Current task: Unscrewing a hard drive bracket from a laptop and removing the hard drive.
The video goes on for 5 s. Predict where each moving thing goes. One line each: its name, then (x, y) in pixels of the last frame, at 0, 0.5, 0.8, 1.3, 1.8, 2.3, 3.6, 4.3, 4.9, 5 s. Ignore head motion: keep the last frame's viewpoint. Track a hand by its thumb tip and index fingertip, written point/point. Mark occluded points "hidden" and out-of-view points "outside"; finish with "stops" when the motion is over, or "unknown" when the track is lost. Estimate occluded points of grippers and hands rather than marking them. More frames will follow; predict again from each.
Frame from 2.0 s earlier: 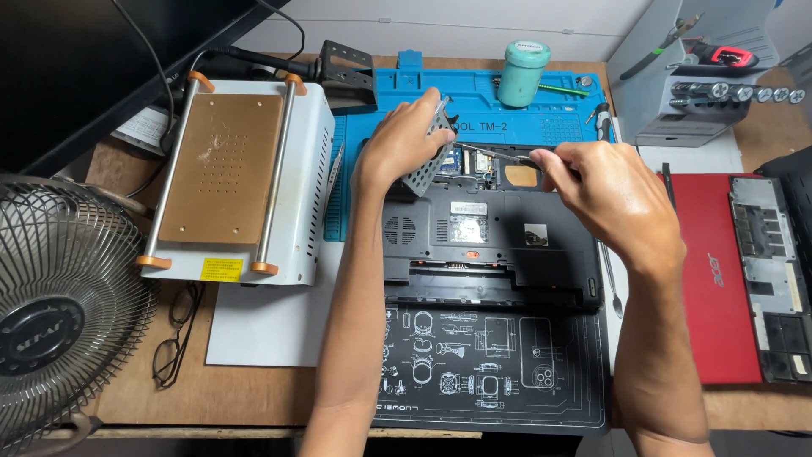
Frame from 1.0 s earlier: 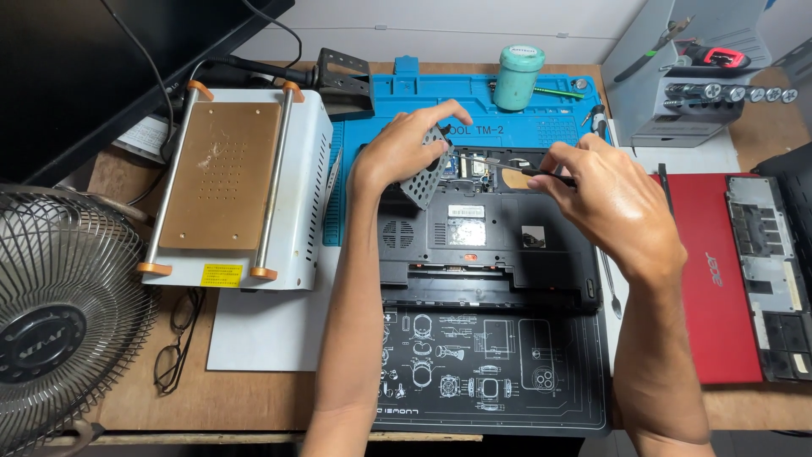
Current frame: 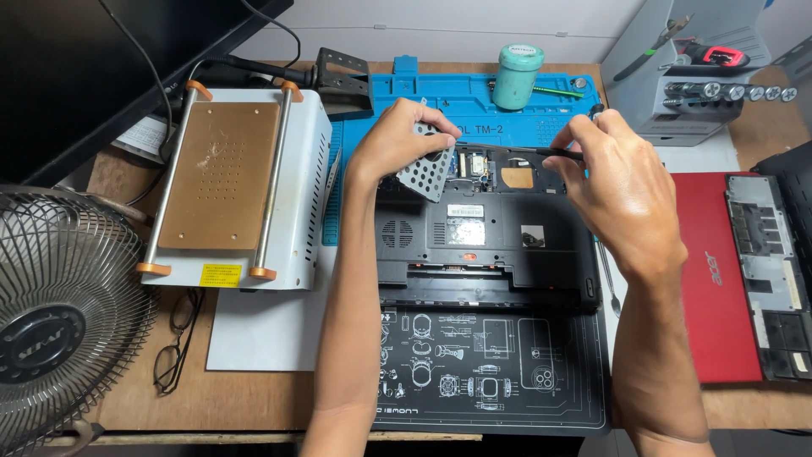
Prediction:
perforated metal hard drive bracket: (428, 163) (428, 162) (430, 160) (436, 147) (464, 156) (463, 153) (425, 111) (441, 105) stops
black-handled screwdriver: (533, 150) (535, 144) (539, 142) (548, 107) (512, 125) (517, 130) (504, 174) (501, 172) (487, 178) (487, 178)
left hand: (456, 140)/(459, 139) (460, 145)/(461, 138) (462, 140)/(462, 141) (468, 121)/(472, 127) (504, 130)/(514, 129) (499, 128)/(504, 134) (424, 98)/(412, 19) (438, 103)/(442, 26) (428, 107)/(445, 33) (434, 110)/(443, 32)
right hand: (550, 162)/(563, 152) (555, 156)/(566, 147) (556, 155)/(565, 146) (568, 124)/(578, 130) (539, 132)/(543, 160) (531, 145)/(539, 161) (507, 185)/(510, 176) (511, 162)/(518, 211) (489, 187)/(526, 193) (489, 187)/(527, 193)

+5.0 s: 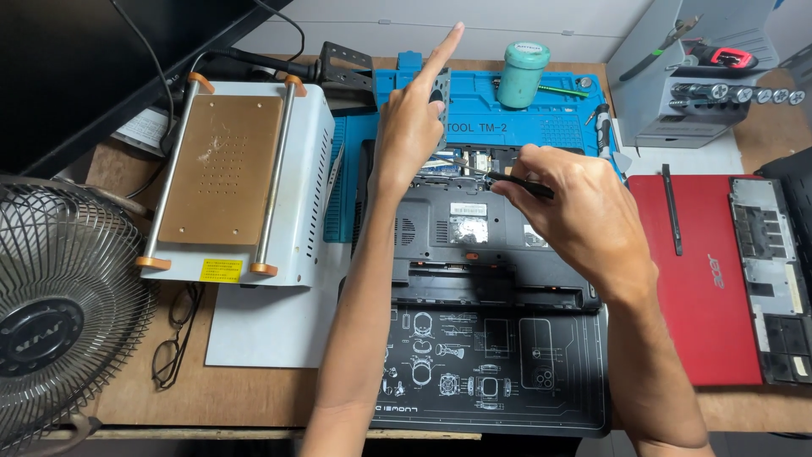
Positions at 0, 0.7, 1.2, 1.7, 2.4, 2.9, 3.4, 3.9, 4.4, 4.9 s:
perforated metal hard drive bracket: (441, 103) (442, 128) (444, 129) (442, 127) (443, 130) (442, 130) (443, 125) (450, 126) (453, 126) (485, 132)
black-handled screwdriver: (492, 176) (504, 180) (506, 179) (506, 179) (508, 175) (512, 173) (545, 141) (561, 129) (564, 124) (533, 126)
left hand: (439, 106)/(451, 28) (447, 116)/(462, 121) (451, 115)/(461, 114) (449, 114)/(456, 113) (451, 119)/(458, 117) (453, 119)/(460, 115) (453, 101)/(466, 101) (471, 116)/(475, 105) (473, 108)/(476, 114) (501, 113)/(508, 113)
right hand: (494, 185)/(532, 192) (506, 192)/(548, 202) (515, 180)/(561, 208) (515, 195)/(536, 187) (520, 179)/(556, 195) (527, 178)/(553, 191) (566, 157)/(583, 142) (578, 143)/(597, 133) (578, 138)/(599, 131) (559, 136)/(558, 159)

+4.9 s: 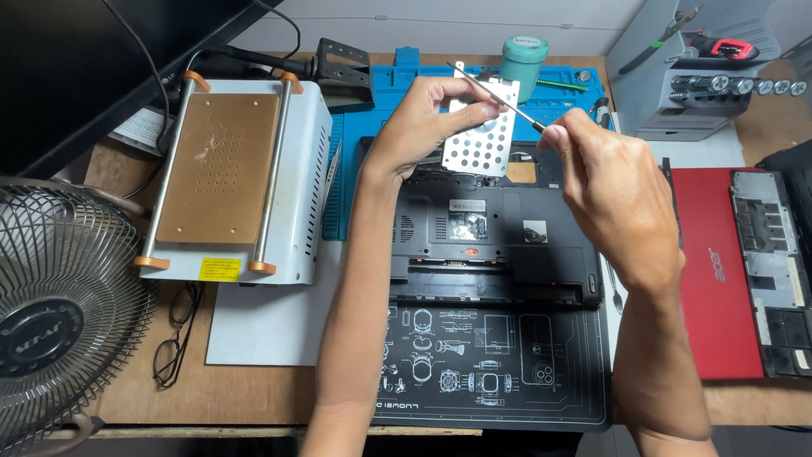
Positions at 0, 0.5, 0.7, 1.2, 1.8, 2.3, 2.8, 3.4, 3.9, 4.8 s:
perforated metal hard drive bracket: (481, 128) (482, 127) (483, 127) (465, 117) (431, 119) (419, 118) (419, 118) (423, 119) stops
black-handled screwdriver: (529, 121) (530, 120) (529, 121) (534, 114) (521, 147) (514, 162) (514, 167) stops
left hand: (497, 108)/(505, 108) (501, 110)/(503, 110) (500, 107)/(503, 109) (476, 105)/(488, 92) (439, 110)/(457, 78) (425, 107)/(444, 75) (428, 106)/(447, 82) (431, 108)/(450, 86) (430, 108)/(450, 87) (436, 112)/(454, 93)
right hand: (555, 131)/(555, 154) (550, 133)/(560, 155) (546, 136)/(558, 145) (545, 134)/(565, 139) (541, 168)/(553, 173) (532, 172)/(540, 182) (532, 174)/(539, 184) (530, 173)/(537, 182) (532, 176)/(540, 187) (535, 173)/(541, 187)

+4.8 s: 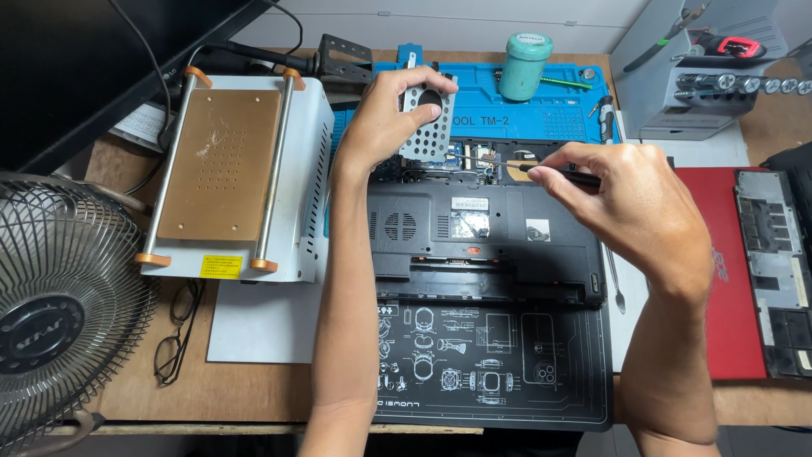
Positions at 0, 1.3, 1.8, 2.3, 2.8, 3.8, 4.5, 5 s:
black-handled screwdriver: (520, 168) (521, 168) (519, 169) (508, 174) (507, 179) (511, 179) stops
left hand: (438, 109)/(457, 90) (438, 110)/(458, 93) (437, 109)/(457, 93) (435, 113)/(451, 104) (437, 115)/(451, 107) (438, 116)/(452, 109) stops
right hand: (539, 171)/(544, 185) (539, 173)/(546, 187) (537, 170)/(544, 186) (512, 183)/(547, 195) (517, 169)/(531, 215) (532, 180)/(560, 208) (528, 203)/(545, 181) (523, 202)/(543, 183)

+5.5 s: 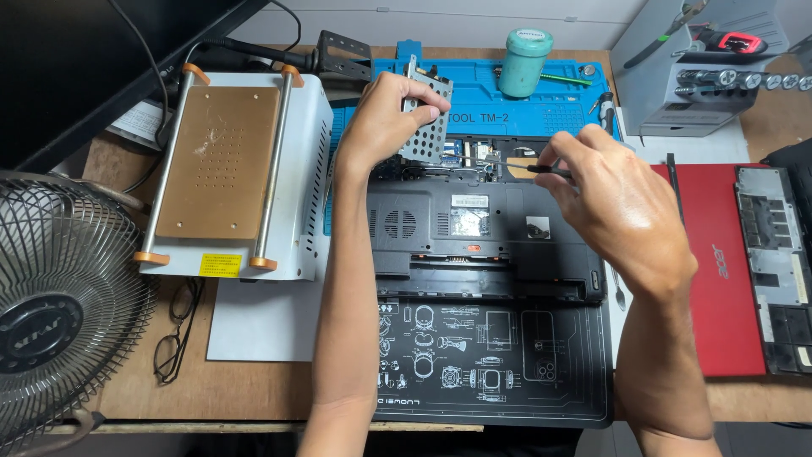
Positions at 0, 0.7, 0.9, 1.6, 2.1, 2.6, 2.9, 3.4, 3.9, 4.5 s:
perforated metal hard drive bracket: (426, 121) (436, 125) (434, 122) (456, 121) (461, 121) (457, 123) (448, 125) (442, 132) stops
black-handled screwdriver: (527, 168) (545, 141) (546, 133) (528, 120) (524, 122) (540, 109) (543, 116) (526, 136) stops
left hand: (437, 110)/(450, 108) (460, 126)/(460, 125) (460, 117)/(459, 120) (480, 108)/(485, 111) (485, 109)/(487, 114) (472, 115)/(488, 105) (454, 109)/(463, 26) (451, 121)/(432, 78) (453, 124)/(437, 80) (454, 126)/(439, 82)
right hand: (537, 182)/(550, 169) (563, 157)/(572, 146) (567, 147)/(574, 143) (550, 129)/(562, 153) (547, 132)/(554, 148) (558, 131)/(563, 131) (564, 142)/(567, 134) (543, 152)/(542, 151) stops

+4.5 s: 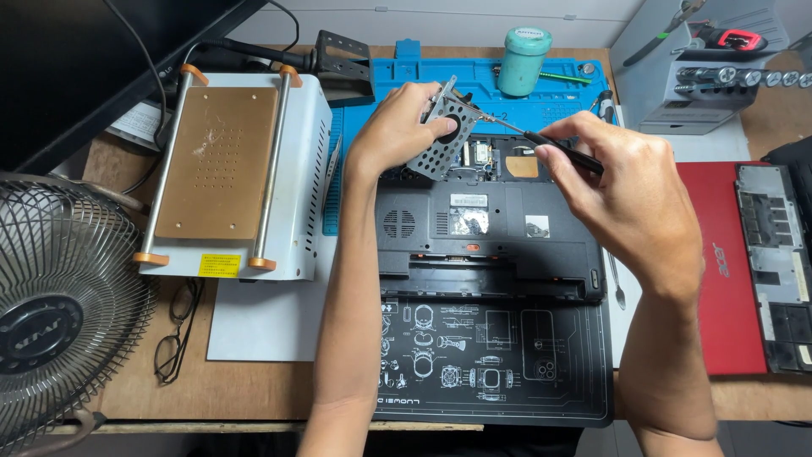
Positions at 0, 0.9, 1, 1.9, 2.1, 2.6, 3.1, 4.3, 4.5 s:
black-handled screwdriver: (525, 135) (526, 139) (526, 138) (528, 143) (531, 146) (533, 145) stops
left hand: (454, 125)/(438, 81) (448, 130)/(430, 127) (445, 130)/(427, 129) (454, 122)/(430, 127) (455, 123)/(447, 84) stops
right hand: (542, 151)/(542, 148) (542, 138)/(547, 187) (533, 149)/(553, 168) (533, 164)/(567, 158) (544, 145)/(584, 186) (543, 156)/(583, 188) (557, 148)/(575, 176) (546, 164)/(562, 148) (543, 160)/(562, 158)

